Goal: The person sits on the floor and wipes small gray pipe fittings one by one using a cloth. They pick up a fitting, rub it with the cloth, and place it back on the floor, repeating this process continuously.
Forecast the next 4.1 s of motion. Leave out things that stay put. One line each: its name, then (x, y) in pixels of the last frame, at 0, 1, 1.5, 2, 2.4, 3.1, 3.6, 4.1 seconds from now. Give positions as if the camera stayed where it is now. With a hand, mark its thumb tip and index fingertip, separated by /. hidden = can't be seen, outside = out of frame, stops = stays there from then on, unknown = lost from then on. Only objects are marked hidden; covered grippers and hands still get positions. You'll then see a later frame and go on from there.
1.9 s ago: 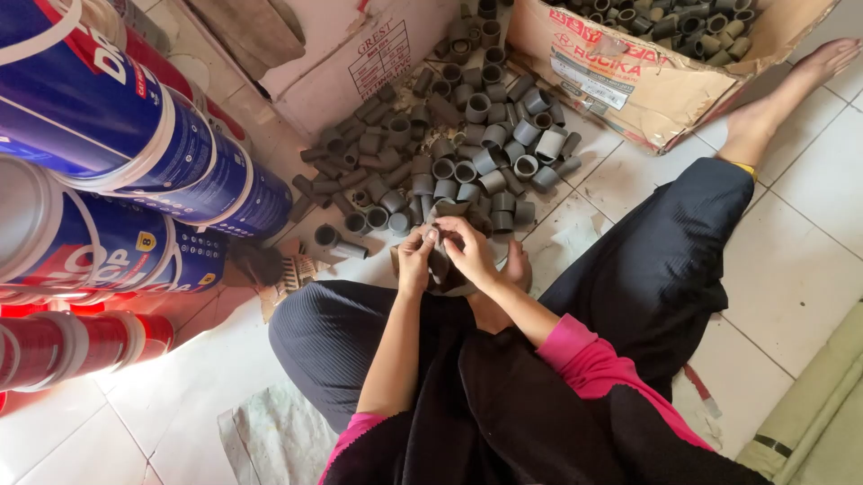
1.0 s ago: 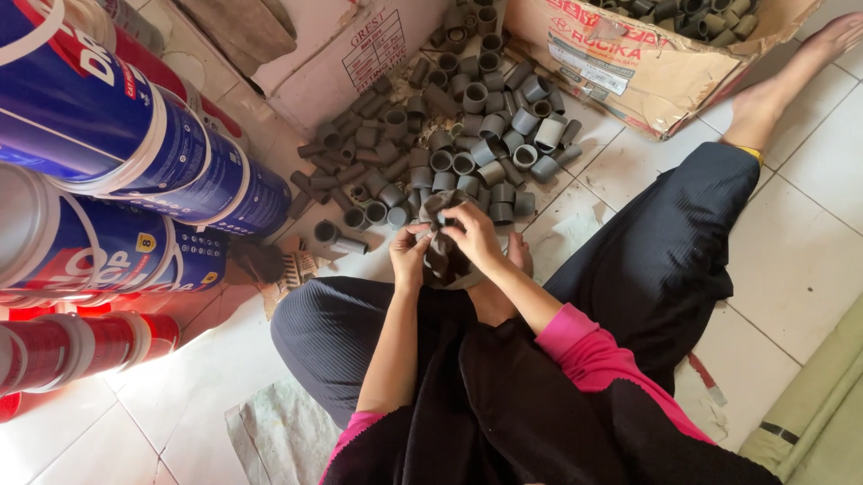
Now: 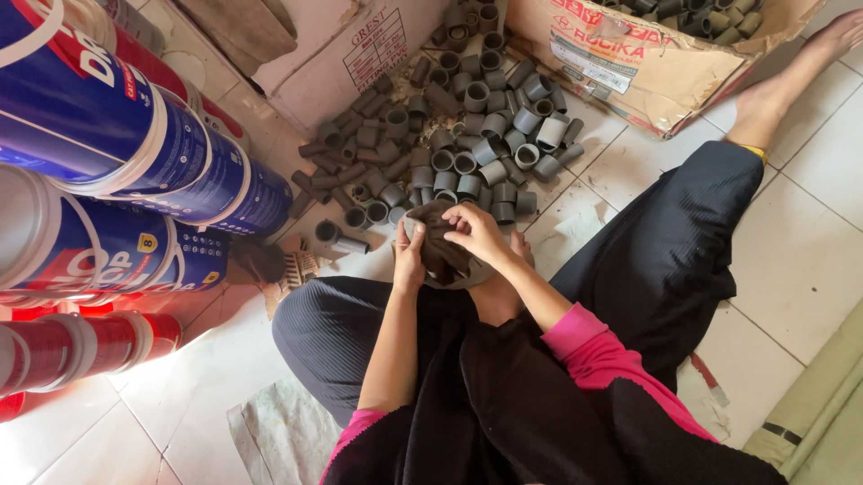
small gray pipe fitting: (452, 226) (441, 221) (452, 223) (443, 225) (447, 223) (444, 225) (445, 223) (586, 103)
left hand: (420, 224)/(411, 211) (415, 219)/(420, 219) (430, 229)/(439, 222) (443, 231)/(449, 225) (431, 226)/(441, 217) (427, 229)/(437, 220) (427, 226)/(437, 219) (402, 222)/(403, 212)
right hand: (444, 237)/(446, 217) (439, 230)/(445, 222) (456, 230)/(452, 212) (446, 229)/(441, 216) (441, 236)/(439, 213) (473, 215)/(454, 207) (435, 243)/(443, 205) (571, 112)/(593, 89)

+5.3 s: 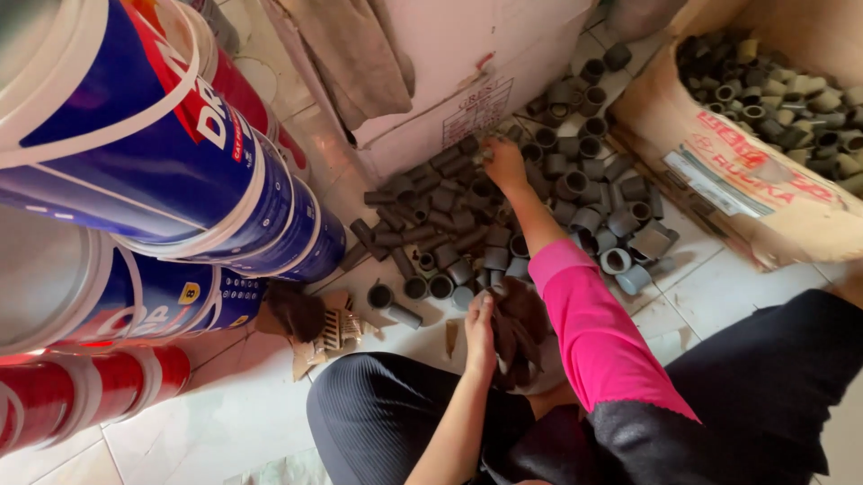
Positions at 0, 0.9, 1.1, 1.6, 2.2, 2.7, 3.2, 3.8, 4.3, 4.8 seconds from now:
gray-brown cloth: (518, 330) (516, 320) (518, 322) (527, 335) (522, 344) (533, 374) (541, 383) (537, 369) (524, 367) (523, 363)
small gray pipe fitting: hidden (482, 144) (504, 147) (706, 250) (716, 306) (548, 347) (540, 344) (550, 344) (541, 363) (543, 360)
left hand: (490, 298)/(492, 292) (491, 292)/(497, 288) (496, 291)/(500, 287) (497, 302)/(500, 303) (490, 321)/(489, 315) (502, 344)/(495, 316) (509, 361)/(497, 322) (525, 351)/(528, 332) (506, 332)/(508, 327) (509, 335)/(507, 331)
right hand: (485, 157)/(483, 142) (479, 150)/(482, 132) (495, 155)/(506, 132) (695, 254)/(719, 236) (707, 310)/(730, 299) (545, 355)/(548, 332) (538, 353)/(539, 334) (544, 352)/(550, 327) (543, 367)/(533, 360) (539, 365)/(535, 350)

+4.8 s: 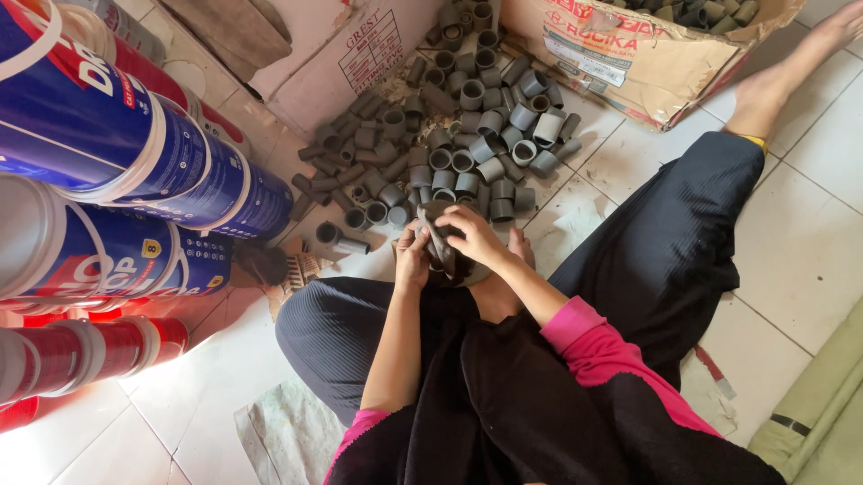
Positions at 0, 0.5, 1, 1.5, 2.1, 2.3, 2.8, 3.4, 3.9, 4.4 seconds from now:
right hand: (446, 237)/(435, 222) (442, 241)/(439, 218) (443, 236)/(447, 211) (442, 240)/(440, 229) (441, 241)/(435, 220) (448, 236)/(438, 217) (443, 240)/(438, 219) (448, 240)/(434, 222) (445, 243)/(436, 225) (448, 228)/(447, 207)

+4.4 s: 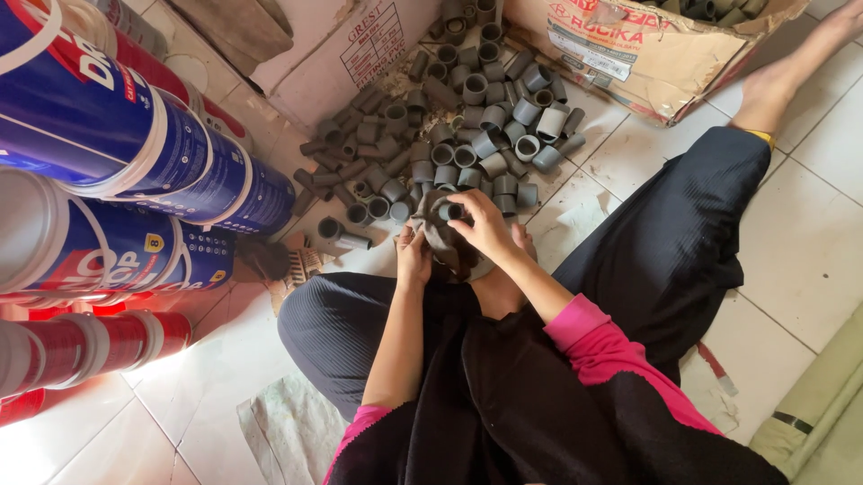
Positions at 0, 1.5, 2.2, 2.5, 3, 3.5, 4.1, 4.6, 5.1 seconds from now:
gray-brown cloth: (445, 240) (449, 227) (443, 219) (440, 222) (454, 224) (450, 222) (450, 227) (448, 238) (446, 241)
small gray pipe fitting: hidden hidden hidden hidden (434, 103) (626, 121) (617, 164) (451, 213) (444, 212)
left hand: (424, 225)/(421, 217) (413, 209)/(419, 210) (417, 198)/(411, 206) (420, 202)/(417, 204) (423, 211)/(422, 207) (419, 209)/(429, 204) (412, 222)/(421, 216) (423, 221)/(431, 218) (433, 226)/(443, 216)
right hand: (450, 223)/(450, 203) (425, 136)/(425, 129) (386, 111)/(387, 104) (400, 131)/(397, 107) (429, 112)/(432, 92) (620, 128)/(637, 108) (612, 169)/(624, 157) (449, 224)/(438, 207) (443, 211)/(446, 216)

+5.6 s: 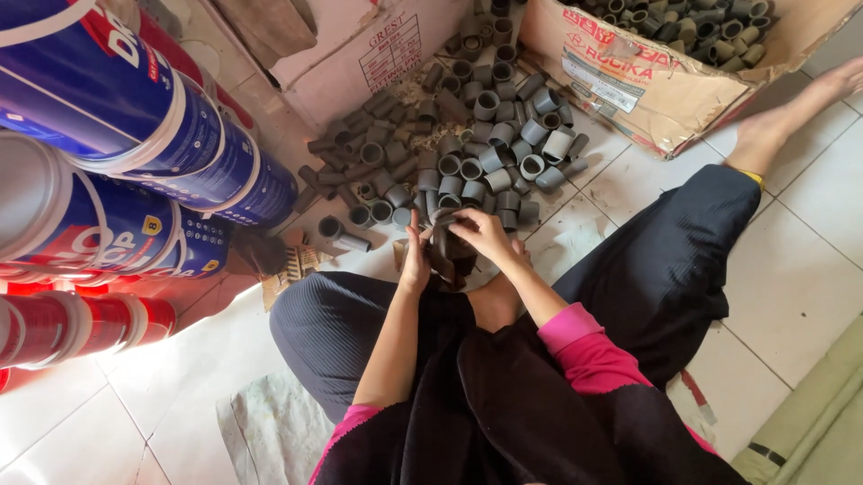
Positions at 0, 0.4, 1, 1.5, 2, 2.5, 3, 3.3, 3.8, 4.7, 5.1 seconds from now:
small gray pipe fitting: (458, 224) (459, 225) (470, 222) (453, 235) (485, 212) (447, 225) (451, 228) (445, 229) (451, 209) (435, 236) (450, 230)
left hand: (405, 226)/(412, 210) (404, 229)/(416, 211) (435, 233)/(440, 207) (430, 225)/(431, 222) (419, 225)/(417, 213) (425, 228)/(429, 219) (425, 226)/(425, 216) (427, 225)/(432, 228) (450, 239)/(442, 228) (423, 225)/(430, 228) (439, 235)/(437, 223)
right hand: (449, 228)/(450, 214) (453, 234)/(450, 215) (464, 233)/(464, 212) (455, 240)/(442, 229) (473, 218)/(478, 212) (435, 231)/(439, 214) (448, 232)/(440, 217) (440, 237)/(438, 217) (450, 216)/(449, 211) (439, 245)/(430, 226) (443, 229)/(438, 218)

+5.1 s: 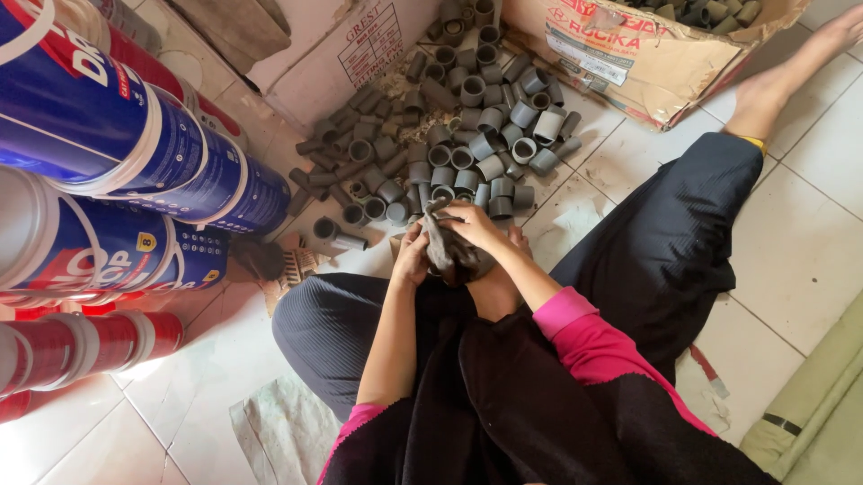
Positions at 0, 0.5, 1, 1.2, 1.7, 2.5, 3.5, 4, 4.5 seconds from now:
gray-brown cloth: (448, 247) (431, 224) (435, 233) (437, 243) (435, 243) (430, 232) (431, 225) (426, 216) (438, 220)
left hand: (434, 228)/(431, 215) (417, 224)/(407, 212) (427, 228)/(413, 213) (428, 231)/(413, 222) (413, 235)/(402, 226) (393, 216)/(393, 225) (396, 209)/(403, 209) (401, 195)/(404, 199) (397, 202)/(402, 199)
right hand: (436, 222)/(430, 211) (429, 222)/(434, 212) (442, 231)/(427, 219) (439, 235)/(423, 213) (433, 238)/(426, 224) (530, 125)/(539, 113) (399, 136)/(394, 120) (390, 122)/(381, 115) (413, 120)/(408, 104)

